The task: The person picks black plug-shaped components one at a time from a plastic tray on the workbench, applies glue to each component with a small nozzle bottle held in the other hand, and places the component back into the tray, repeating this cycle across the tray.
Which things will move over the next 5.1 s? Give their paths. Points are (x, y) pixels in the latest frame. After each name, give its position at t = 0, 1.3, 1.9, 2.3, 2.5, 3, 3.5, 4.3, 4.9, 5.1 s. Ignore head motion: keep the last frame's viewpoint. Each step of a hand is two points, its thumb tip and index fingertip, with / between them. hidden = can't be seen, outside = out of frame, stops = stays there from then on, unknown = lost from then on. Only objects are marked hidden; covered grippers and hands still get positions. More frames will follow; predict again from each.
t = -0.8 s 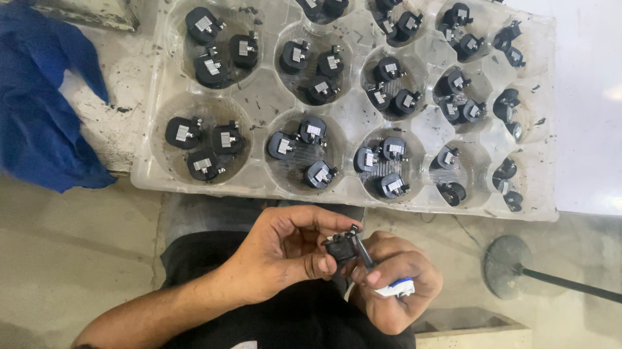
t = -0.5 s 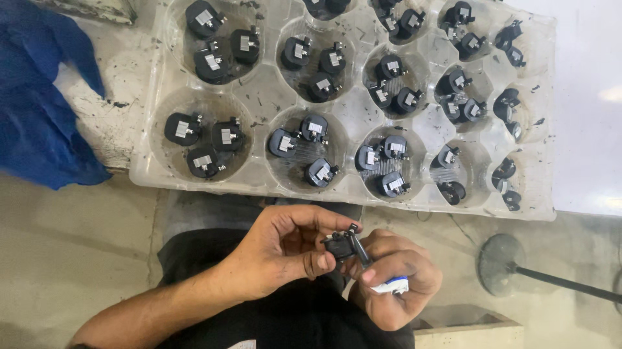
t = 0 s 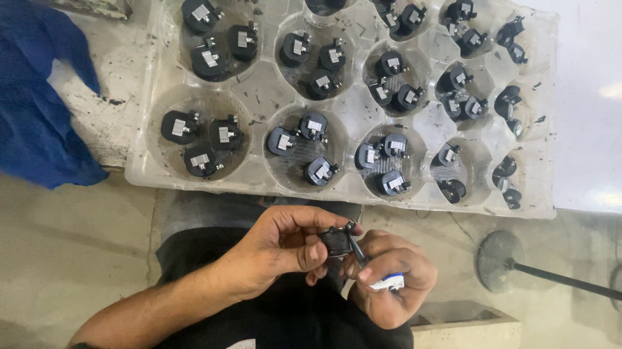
glue tube with nozzle: (375, 274) (469, 314) (463, 307) (465, 307) (448, 301) (395, 290) (366, 276) (366, 281) stops
black plug component: (335, 241) hidden hidden (470, 180) stops
black plug component: (452, 190) (452, 190) (454, 203) (456, 211) (451, 222) (334, 238) (330, 221) (333, 228) stops
left hand: (328, 251)/(351, 230) (461, 183)/(472, 165) (446, 189)/(454, 182) (470, 209)/(470, 184) (456, 222)/(448, 211) (336, 250)/(339, 215) (310, 234)/(341, 195) (316, 245)/(347, 204) (316, 243)/(344, 202) (315, 242)/(342, 202)
right hand: (366, 271)/(367, 276) (471, 323)/(468, 310) (466, 312)/(464, 300) (466, 312)/(462, 298) (445, 309)/(449, 291) (393, 291)/(391, 284) (364, 277)/(357, 271) (353, 270)/(355, 278) stops

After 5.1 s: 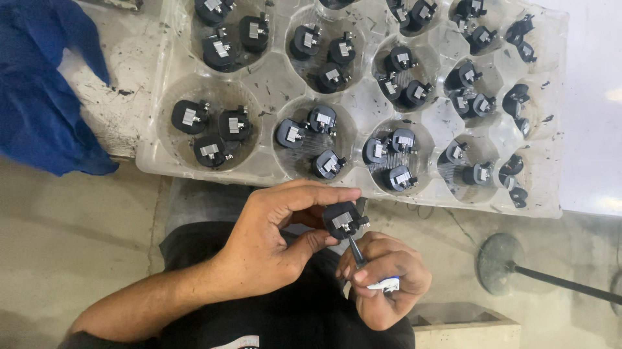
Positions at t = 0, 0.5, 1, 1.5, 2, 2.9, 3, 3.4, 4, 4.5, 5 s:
glue tube with nozzle: (372, 278) (402, 285) (384, 282) (383, 275) (379, 267) (484, 306) (484, 307) (479, 305) (482, 306) (450, 292) (399, 263)
black plug component: (342, 220) (345, 239) (344, 249) (343, 242) (337, 238) (455, 199) (455, 191) stops
black plug component: (512, 165) (512, 165) (512, 165) (512, 165) (512, 165) (512, 165) (512, 165) (492, 181) (453, 211) (409, 246) (365, 211)
left hand: (324, 236)/(353, 196) (341, 261)/(359, 216) (336, 270)/(354, 231) (333, 259)/(352, 227) (331, 254)/(354, 229) (460, 176)/(458, 175) (454, 178)/(453, 179) (508, 182)/(527, 187) (508, 176)/(524, 176) (411, 264)/(435, 222) (340, 218)/(377, 187)
right hand: (361, 267)/(364, 275) (400, 289)/(391, 275) (373, 276)/(374, 280) (372, 268)/(373, 273) (374, 266)/(371, 270) (482, 311)/(488, 297) (478, 312)/(487, 299) (474, 309)/(483, 298) (477, 308)/(488, 297) (450, 298)/(439, 285) (392, 265)/(386, 262)

